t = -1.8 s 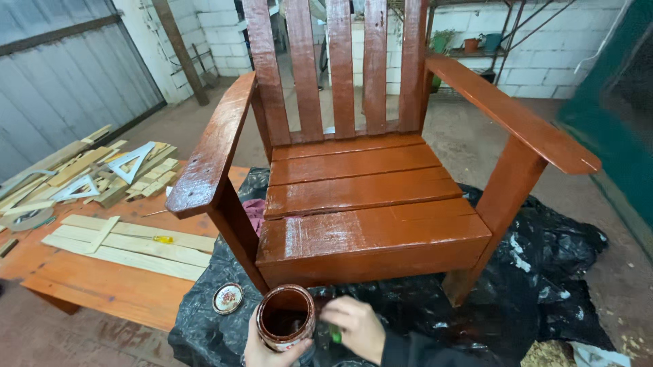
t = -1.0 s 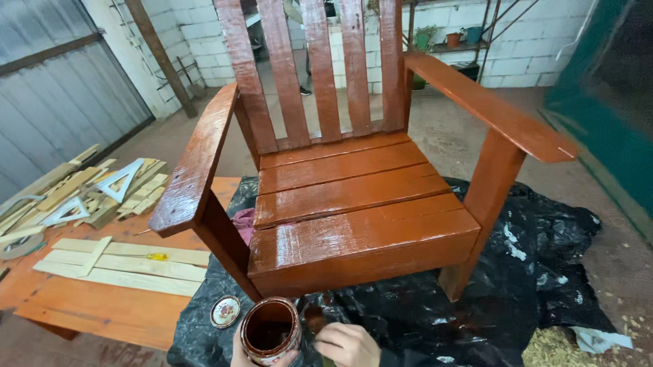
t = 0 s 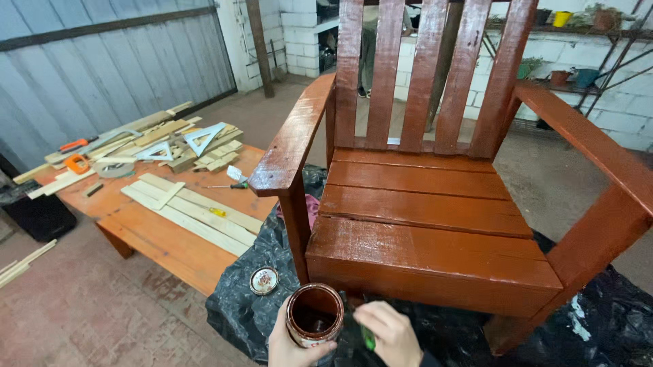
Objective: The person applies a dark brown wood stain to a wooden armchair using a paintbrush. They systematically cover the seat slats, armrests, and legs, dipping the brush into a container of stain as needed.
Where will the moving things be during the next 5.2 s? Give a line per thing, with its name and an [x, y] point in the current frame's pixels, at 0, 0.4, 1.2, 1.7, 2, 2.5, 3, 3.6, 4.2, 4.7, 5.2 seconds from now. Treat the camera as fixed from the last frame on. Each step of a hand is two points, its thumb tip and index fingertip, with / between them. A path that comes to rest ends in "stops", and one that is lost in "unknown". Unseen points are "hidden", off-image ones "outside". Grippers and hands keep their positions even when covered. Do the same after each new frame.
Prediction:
open can of brown wood stain: [314, 316] [314, 316] [305, 314] [295, 313] [288, 314] [263, 317] [264, 320] [262, 321] [300, 320] outside outside
green-handled paintbrush: [359, 319] [367, 304] [359, 307] [342, 331] [334, 323] [312, 315] [313, 321] [309, 323] [367, 293] outside outside
left hand: [335, 343]/[297, 295] [335, 345]/[296, 296] [325, 339]/[289, 294] [314, 340]/[278, 294] [307, 340]/[272, 296] [282, 341]/[248, 300] [281, 347]/[251, 301] [279, 347]/[247, 304] [316, 351]/[288, 297] outside/[409, 337] outside/[534, 363]
right hand: [356, 324]/[356, 318] [370, 323]/[358, 311] [354, 308]/[352, 302] [336, 348]/[334, 344] [333, 323]/[330, 320] [308, 331]/[307, 329] [316, 325]/[306, 318] [305, 337]/[301, 329] [367, 306]/[358, 299] [527, 366]/outside outside

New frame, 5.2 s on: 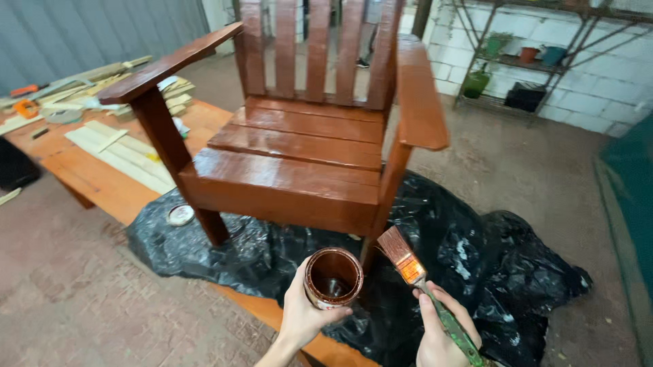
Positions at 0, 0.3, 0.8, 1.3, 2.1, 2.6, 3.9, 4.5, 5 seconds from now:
open can of brown wood stain: [333, 278] [369, 267] [398, 235] [405, 248] [411, 270] [414, 270] [426, 258] [435, 250] [433, 259]
green-handled paintbrush: [426, 290] [454, 282] [451, 213] [455, 147] [443, 155] [458, 192] [483, 171] [491, 133] [479, 136]
left hand: [351, 310]/[324, 256] [388, 296]/[354, 246] [419, 240]/[385, 216] [436, 261]/[376, 238] [443, 273]/[384, 265] [442, 267]/[390, 275] [452, 257]/[403, 261] [462, 250]/[410, 250] [459, 256]/[406, 261]
right hand: [424, 294]/[430, 292] [453, 289]/[458, 285] [464, 218]/[465, 211] [459, 150]/[457, 148] [447, 158]/[443, 152] [458, 196]/[463, 193] [487, 175]/[485, 171] [495, 142]/[498, 139] [483, 140]/[484, 139]

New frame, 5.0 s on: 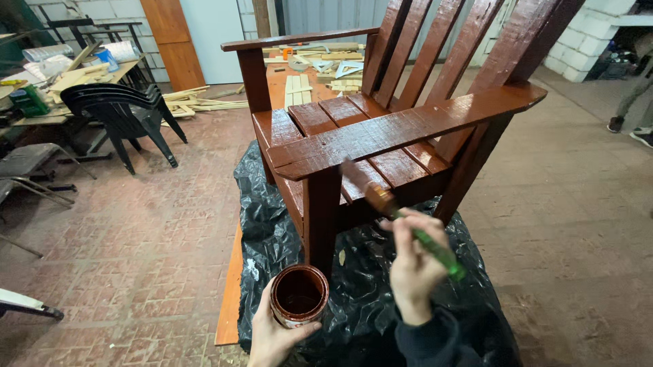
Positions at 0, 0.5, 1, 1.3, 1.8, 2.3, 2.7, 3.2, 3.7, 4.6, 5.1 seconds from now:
open can of brown wood stain: [299, 297] [304, 300] [296, 307] [286, 315] [289, 315] [294, 310] [308, 309] [319, 312] [320, 307] [315, 304] [311, 306]
green-handled paintbrush: [398, 215] [335, 254] [352, 243] [330, 291] [345, 268] [346, 286] [352, 275] [353, 271] [359, 261] [363, 255] [356, 240]
left hand: [319, 322]/[282, 275] [326, 327]/[287, 280] [318, 330]/[277, 287] [308, 339]/[266, 298] [311, 340]/[270, 297] [317, 335]/[274, 292] [329, 335]/[288, 289] [341, 339]/[298, 292] [343, 331]/[298, 288] [339, 327]/[294, 286] [335, 331]/[290, 289]
right hand: [400, 224]/[403, 224] [330, 263]/[338, 259] [353, 257]/[352, 256] [334, 304]/[327, 300] [346, 272]/[343, 270] [344, 300]/[342, 295] [355, 280]/[352, 280] [351, 283]/[351, 278] [362, 267]/[358, 267] [366, 258]/[364, 259] [354, 254]/[353, 251]

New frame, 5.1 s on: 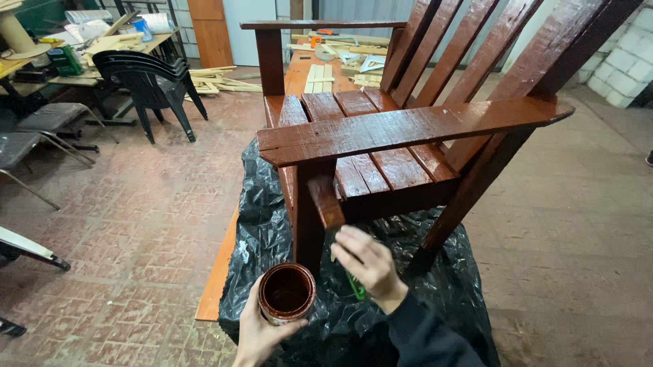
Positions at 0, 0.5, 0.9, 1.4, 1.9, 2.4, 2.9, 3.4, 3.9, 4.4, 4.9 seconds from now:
open can of brown wood stain: [287, 294] [283, 296] [272, 293] [273, 290] [258, 298] [236, 281] [227, 276] [241, 275] [245, 270] [244, 267] [244, 263]
green-handled paintbrush: [339, 234] [329, 257] [339, 206] [319, 259] [304, 287] [285, 234] [271, 269] [253, 230] [257, 258] [254, 228] [261, 248]
left hand: [306, 322]/[270, 273] [303, 321]/[268, 274] [290, 317]/[253, 275] [292, 318]/[256, 271] [276, 326]/[240, 277] [242, 313]/[231, 259] [222, 306]/[232, 253] [238, 305]/[247, 254] [242, 301]/[248, 249] [239, 298]/[249, 245] [243, 291]/[249, 241]
right hand: [335, 248]/[333, 245] [332, 266]/[326, 264] [336, 214]/[329, 210] [317, 270]/[313, 268] [306, 293]/[300, 287] [283, 240]/[276, 240] [266, 281]/[265, 274] [251, 237]/[247, 230] [248, 269]/[251, 261] [248, 238]/[247, 231] [257, 255]/[257, 248]

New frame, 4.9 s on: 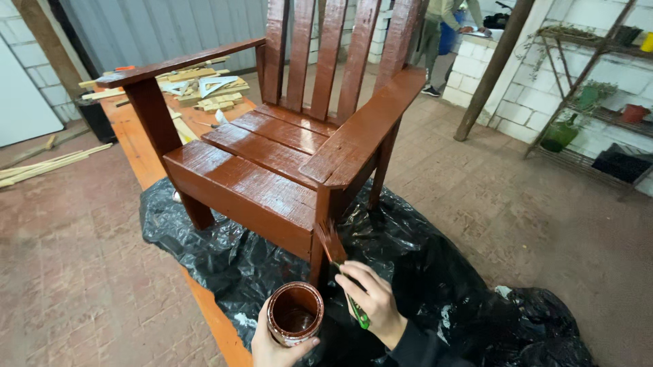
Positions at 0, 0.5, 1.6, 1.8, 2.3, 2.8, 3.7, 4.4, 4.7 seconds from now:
open can of brown wood stain: [295, 314] [292, 318] [277, 305] [280, 295] [264, 290] [161, 289] [121, 217] [131, 186] [127, 180]
green-handled paintbrush: [342, 272] [342, 285] [319, 291] [326, 277] [313, 274] [212, 271] [148, 182] [136, 177] [118, 181]
left hand: [319, 335]/[279, 294] [315, 340]/[276, 299] [301, 325]/[259, 289] [304, 315]/[259, 281] [289, 308]/[243, 275] [173, 310]/[152, 270] [128, 233]/[119, 203] [117, 198]/[145, 175] [105, 193]/[144, 169]
right hand: [344, 280]/[338, 276] [340, 288]/[334, 286] [321, 296]/[315, 294] [325, 281]/[324, 279] [311, 275]/[311, 275] [209, 274]/[212, 274] [145, 185]/[147, 184] [136, 176]/[133, 178] [118, 181]/[115, 181]

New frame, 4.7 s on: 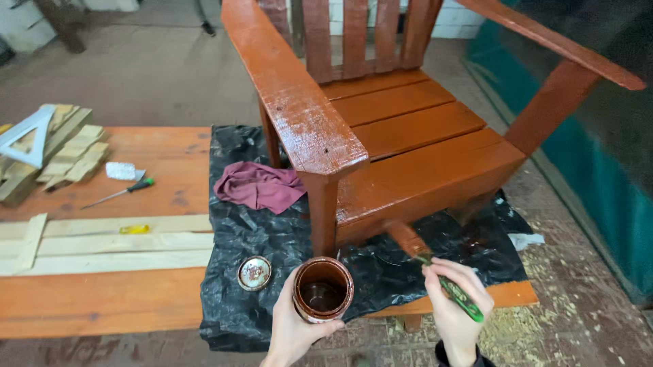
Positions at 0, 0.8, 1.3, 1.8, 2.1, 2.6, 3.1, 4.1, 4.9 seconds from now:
open can of brown wood stain: [322, 290] [284, 263] [245, 250] [241, 243] [234, 245] [226, 245] [220, 238] [214, 260] [194, 225]
green-handled paintbrush: [432, 265] [415, 276] [263, 253] [227, 199] [261, 248] [237, 194] [259, 236] [254, 234] [260, 246]
left hand: [343, 322]/[305, 265] [294, 299]/[280, 235] [235, 284]/[254, 224] [231, 273]/[253, 221] [221, 275]/[246, 223] [210, 275]/[240, 224] [204, 269]/[234, 215] [203, 299]/[225, 235] [164, 250]/[219, 202]
right hand: [427, 268]/[428, 270] [414, 274]/[417, 278] [247, 270]/[253, 256] [206, 218]/[217, 207] [247, 258]/[257, 246] [225, 204]/[230, 192] [255, 239]/[253, 225] [250, 235]/[247, 229] [260, 253]/[252, 236]

